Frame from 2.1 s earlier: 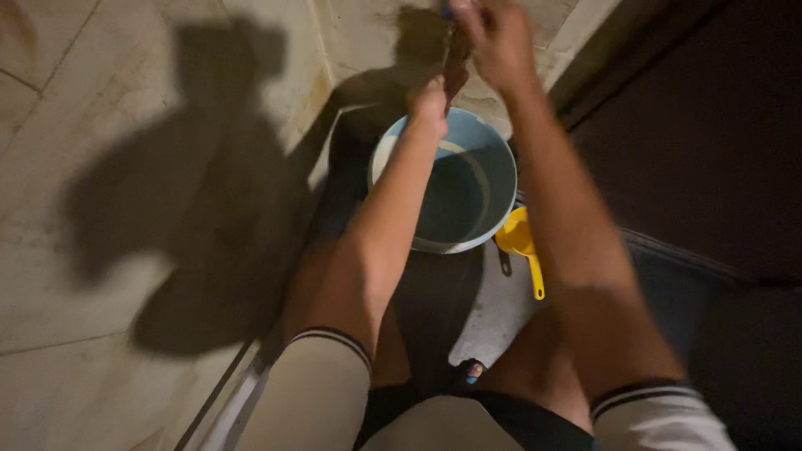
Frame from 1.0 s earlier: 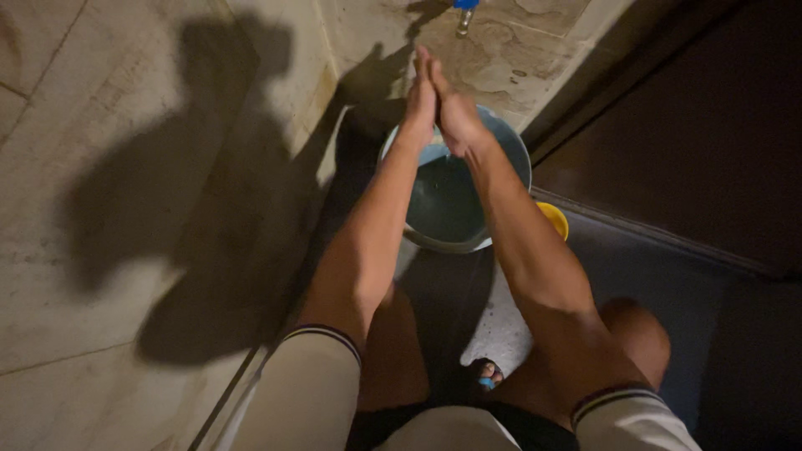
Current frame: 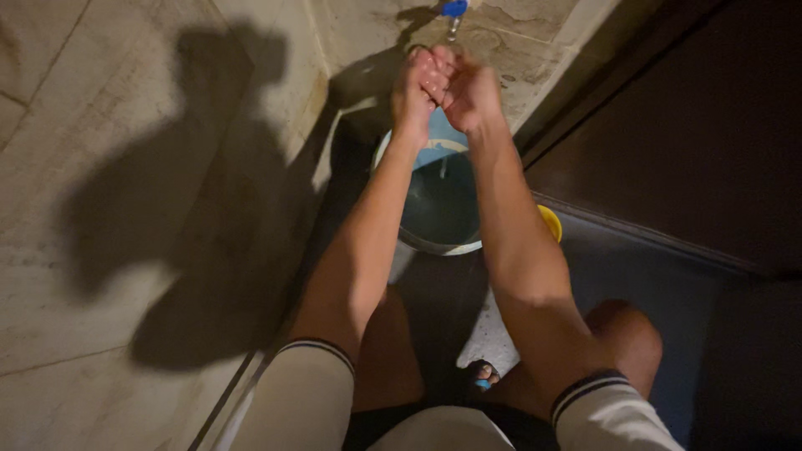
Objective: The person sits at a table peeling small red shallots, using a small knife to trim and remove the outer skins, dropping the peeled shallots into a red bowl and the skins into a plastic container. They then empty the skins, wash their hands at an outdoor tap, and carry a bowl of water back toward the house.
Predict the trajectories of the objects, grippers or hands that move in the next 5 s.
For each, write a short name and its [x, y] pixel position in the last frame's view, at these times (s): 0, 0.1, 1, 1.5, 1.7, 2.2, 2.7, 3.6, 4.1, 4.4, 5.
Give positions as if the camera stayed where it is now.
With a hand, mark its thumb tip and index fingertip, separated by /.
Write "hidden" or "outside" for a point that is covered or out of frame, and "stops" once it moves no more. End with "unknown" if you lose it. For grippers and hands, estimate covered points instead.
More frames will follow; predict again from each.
left hand: [427, 41]/[436, 35] [436, 40]/[440, 28] [436, 54]/[446, 66] [439, 54]/[456, 52] [442, 48]/[446, 54] [429, 55]/[431, 70] [436, 41]/[438, 32] [441, 75]/[454, 72] [455, 75]/[461, 62] [465, 81]/[463, 90] [435, 235]/[384, 214]
right hand: [456, 22]/[422, 26] [465, 29]/[426, 19] [426, 21]/[414, 14] [437, 26]/[426, 49] [437, 36]/[417, 40] [434, 34]/[427, 58] [457, 47]/[423, 35] [449, 35]/[448, 46] unknown

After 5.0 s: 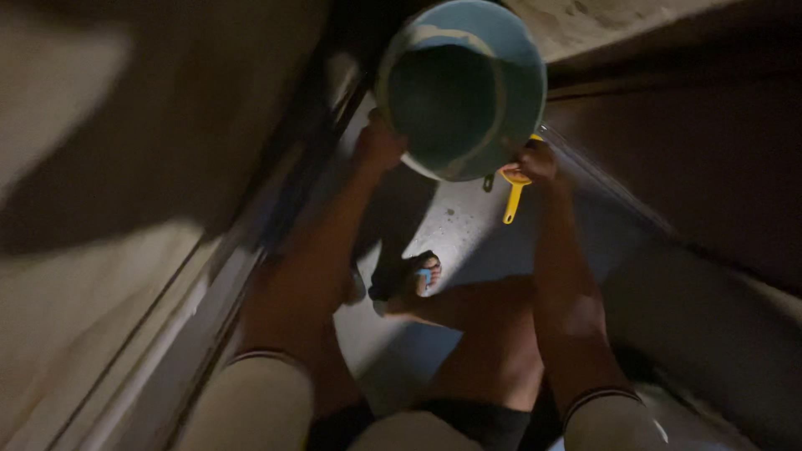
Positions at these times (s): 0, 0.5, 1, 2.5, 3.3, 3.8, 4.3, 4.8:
light blue plastic bucket: [461, 90] [365, 197] outside outside outside outside outside [408, 237]
left hand: [426, 129]/[379, 85] [364, 227]/[312, 218] [345, 380]/[334, 391] outside outside outside outside/[265, 416] [363, 240]/[361, 232]
right hand: [494, 114]/[496, 124] [443, 159]/[438, 137] [274, 429]/[281, 402] outside outside outside outside [532, 288]/[521, 282]

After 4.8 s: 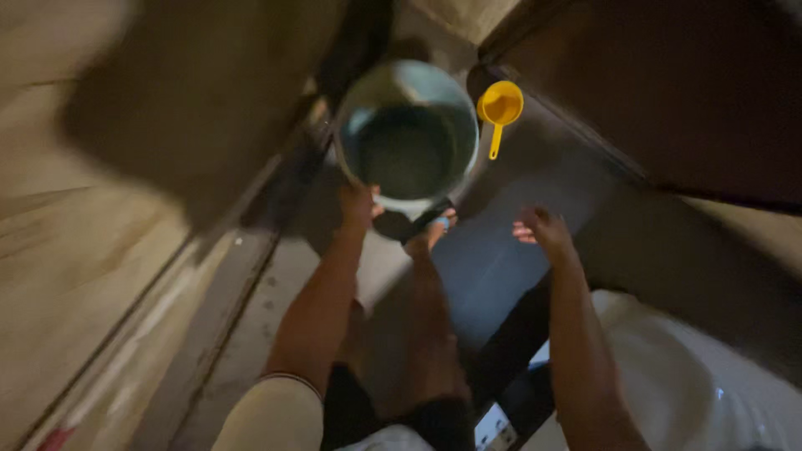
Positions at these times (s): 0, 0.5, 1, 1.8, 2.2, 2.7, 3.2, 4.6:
light blue plastic bucket: [407, 135] [423, 60] [438, 41] [433, 23] [433, 23] hidden hidden hidden
yellow plastic water dipper: [501, 104] [504, 105] [551, 108] [416, 45] [416, 45] hidden hidden hidden
left hand: [375, 159]/[373, 159] [396, 69]/[372, 48] [416, 72]/[368, 63] [421, 113]/[418, 114] [437, 198]/[451, 143] [287, 353]/[310, 337] outside outside
right hand: [508, 188]/[502, 192] [490, 122]/[493, 122] [532, 139]/[536, 134] [427, 81]/[432, 80] [392, 251]/[422, 215] [270, 391]/[280, 377] outside outside

